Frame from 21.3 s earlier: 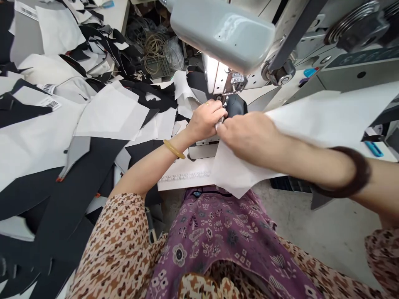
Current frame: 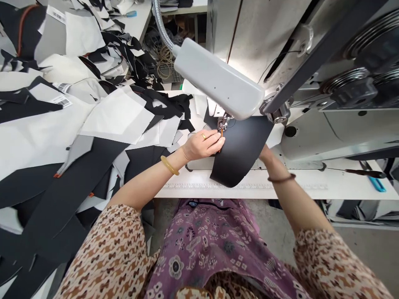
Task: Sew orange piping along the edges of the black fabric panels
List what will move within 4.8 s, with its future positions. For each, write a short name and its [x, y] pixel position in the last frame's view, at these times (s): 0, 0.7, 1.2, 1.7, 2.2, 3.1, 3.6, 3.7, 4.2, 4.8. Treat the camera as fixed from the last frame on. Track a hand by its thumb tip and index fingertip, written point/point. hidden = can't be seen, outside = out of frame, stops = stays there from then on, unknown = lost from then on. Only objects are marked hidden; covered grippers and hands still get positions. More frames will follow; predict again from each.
black and white fabric panel with orange piping: [240, 148] [243, 150] [244, 148] [243, 143] [243, 138] [249, 134] [247, 126] stops
black, white and grey fabric panel: [100, 153] [100, 153] [100, 153] [100, 153] [100, 153] [100, 153] [100, 153] [100, 153] [97, 150] [217, 187]
left hand: [222, 145]/[223, 142] [220, 141]/[222, 140] [217, 140]/[224, 141] [218, 138]/[223, 137] [208, 144]/[216, 142] [181, 158]/[187, 157] [117, 169]/[121, 163] [75, 174]/[70, 165] [68, 157]/[67, 172] [179, 189]/[185, 189]

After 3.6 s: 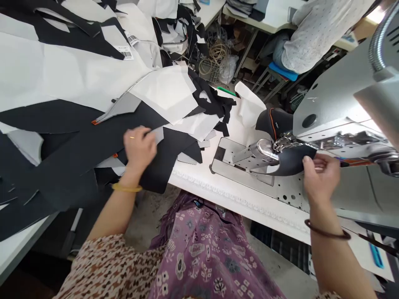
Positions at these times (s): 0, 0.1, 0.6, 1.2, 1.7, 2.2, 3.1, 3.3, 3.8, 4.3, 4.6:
black, white and grey fabric panel: [140, 112] [140, 112] [143, 113] [236, 198] [245, 222] [250, 225] [254, 205] [251, 190] [257, 190] [262, 188] [265, 189]
left hand: [152, 140]/[157, 136] [111, 127]/[109, 116] [119, 108]/[108, 122] [203, 185]/[206, 187] [211, 177]/[209, 173] [224, 180]/[219, 176] [265, 156]/[263, 156] [268, 139]/[274, 127] [258, 156]/[269, 153] [260, 159]/[271, 155] [263, 159]/[272, 154]
right hand: [302, 158]/[310, 158] [296, 175]/[303, 172] [255, 205]/[255, 201] [271, 238]/[257, 221] [284, 273]/[281, 273] [298, 262]/[287, 251] [262, 172]/[266, 177] [265, 155]/[265, 161] [279, 159]/[273, 167] [293, 150]/[284, 160] [292, 148]/[284, 158]

